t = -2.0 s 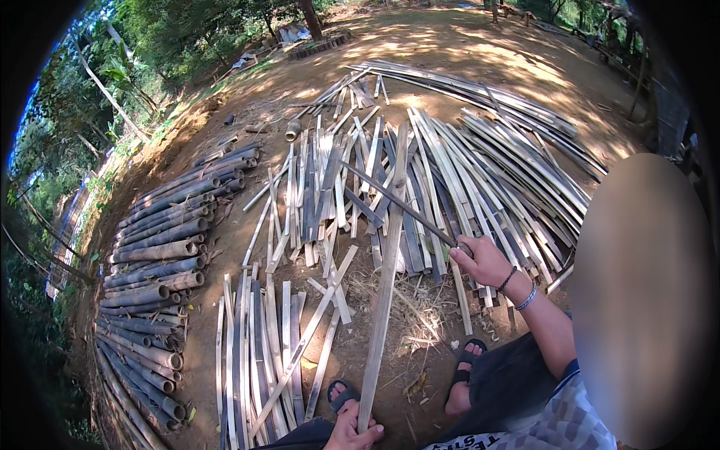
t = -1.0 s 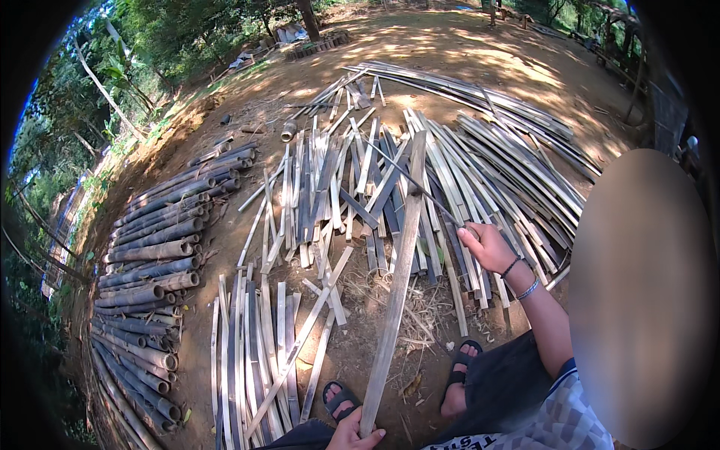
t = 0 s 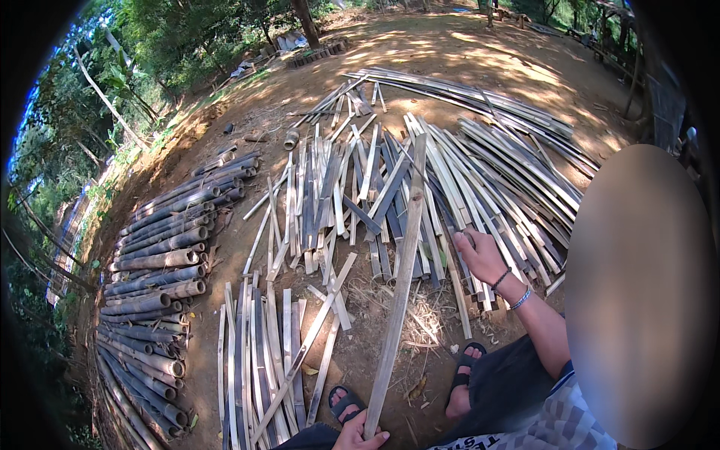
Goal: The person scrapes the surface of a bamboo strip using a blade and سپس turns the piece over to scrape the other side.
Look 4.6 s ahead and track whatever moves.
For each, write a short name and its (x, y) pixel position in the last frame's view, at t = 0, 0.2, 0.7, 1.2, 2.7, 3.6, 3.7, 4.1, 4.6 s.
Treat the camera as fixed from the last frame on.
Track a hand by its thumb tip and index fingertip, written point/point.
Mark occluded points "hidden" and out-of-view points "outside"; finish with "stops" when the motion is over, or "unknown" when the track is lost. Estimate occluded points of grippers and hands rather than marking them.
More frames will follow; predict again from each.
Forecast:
long flat bamboo strip: (402, 290) (414, 289) (411, 292) (348, 318) (371, 341) stops
machete with dark blade: (446, 200) (441, 192) (429, 208) (361, 245) (372, 322) (365, 326) (364, 337) (370, 322) (364, 341)
left hand: (385, 434)/(381, 414) (399, 436)/(392, 416) (417, 414)/(405, 391) (377, 384)/(372, 384) (368, 393)/(377, 409) (376, 393)/(377, 403) stops
right hand: (453, 238)/(460, 250) (440, 250)/(445, 266) (412, 294)/(422, 296) (422, 318)/(431, 300) (428, 328)/(445, 319) (420, 342)/(435, 329) (419, 344)/(435, 330) (422, 335)/(436, 322) (420, 345)/(436, 332)

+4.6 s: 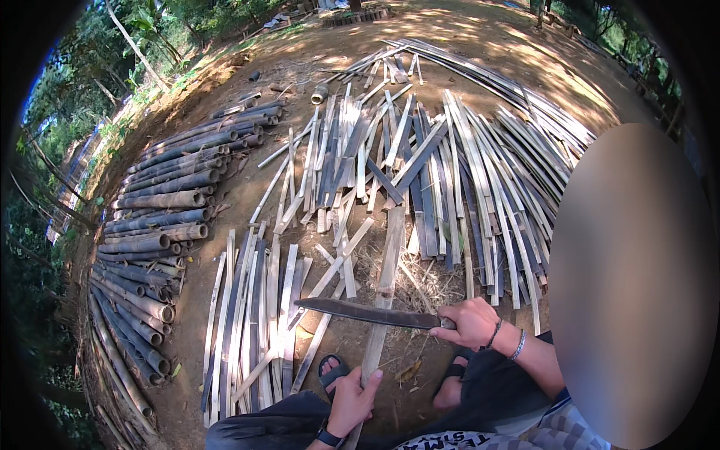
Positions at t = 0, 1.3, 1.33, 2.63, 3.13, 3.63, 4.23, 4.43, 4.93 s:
long flat bamboo strip: (381, 315) (383, 320) (380, 320) (389, 319) (390, 318) (394, 321) (378, 318) stops
machete with dark blade: (376, 315) (384, 287) (381, 294) (412, 245) (407, 257) (427, 225) (384, 301) (383, 299) (375, 329)
right hand: (433, 330)/(450, 319) (433, 321)/(449, 310) (431, 325)/(446, 314) (451, 283)/(466, 285) (453, 285)/(469, 285) (462, 267)/(474, 273) (434, 325)/(453, 316) (433, 324)/(454, 316) (431, 334)/(449, 322)

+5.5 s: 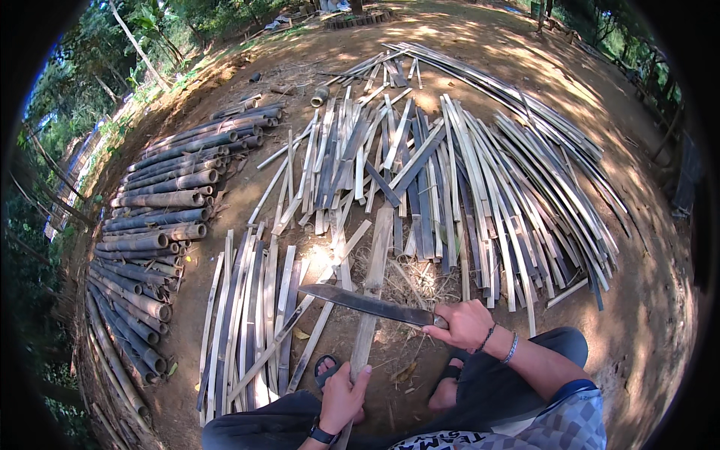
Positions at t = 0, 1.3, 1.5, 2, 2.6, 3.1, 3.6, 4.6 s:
machete with dark blade: (375, 306) (391, 268) (390, 288) (391, 275) (391, 272) (393, 272) stops
right hand: (425, 330)/(445, 318) (437, 299)/(455, 297) (436, 308)/(454, 303) (438, 305)/(458, 304) (438, 300)/(455, 299) (441, 299)/(458, 298) (442, 297)/(457, 295) (444, 295)/(460, 291)

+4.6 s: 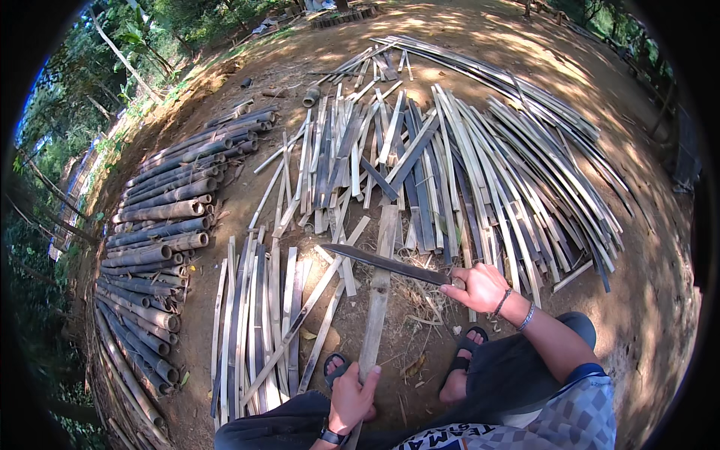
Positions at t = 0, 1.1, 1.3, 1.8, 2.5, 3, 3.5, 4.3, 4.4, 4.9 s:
long flat bamboo strip: (376, 317) (388, 315) (391, 316) (391, 319) (396, 312) (387, 303) (386, 300) (388, 306) (382, 310) (379, 357)
machete with dark blade: (394, 265) (406, 233) (420, 213) (415, 219) (428, 204) (449, 180) (399, 248) (476, 178) (478, 183) (409, 258)
left hand: (378, 369)/(364, 381) (374, 375)/(375, 391) (376, 375)/(378, 391) (378, 378)/(379, 390) (381, 378)/(381, 390) (365, 379)/(371, 396) (354, 369)/(387, 393) (362, 366)/(392, 390) (363, 360)/(399, 381) (392, 375)/(388, 376)
right hand: (444, 288)/(461, 282) (454, 267)/(469, 263) (458, 256)/(470, 258) (458, 257)/(474, 259) (463, 246)/(477, 255) (473, 236)/(474, 261) (455, 287)/(472, 280) (490, 219)/(488, 244) (497, 216)/(490, 243) (444, 288)/(456, 299)

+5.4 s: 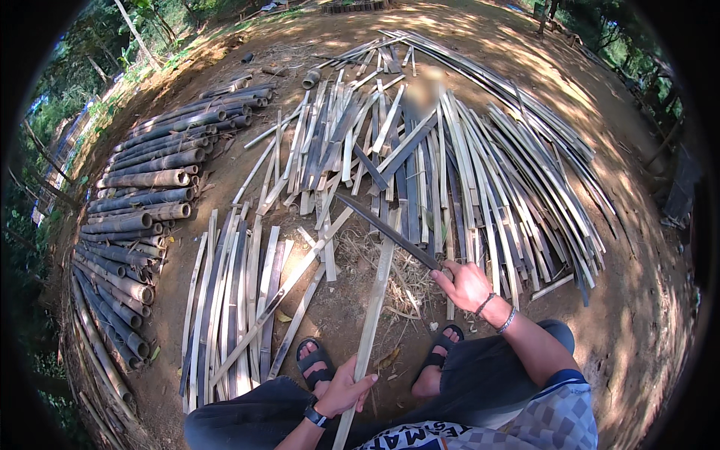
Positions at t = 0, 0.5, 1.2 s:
machete with dark blade: (396, 236) (402, 226) (404, 220)
right hand: (433, 276)/(448, 275) (445, 262)/(457, 262) (443, 263)/(454, 265)

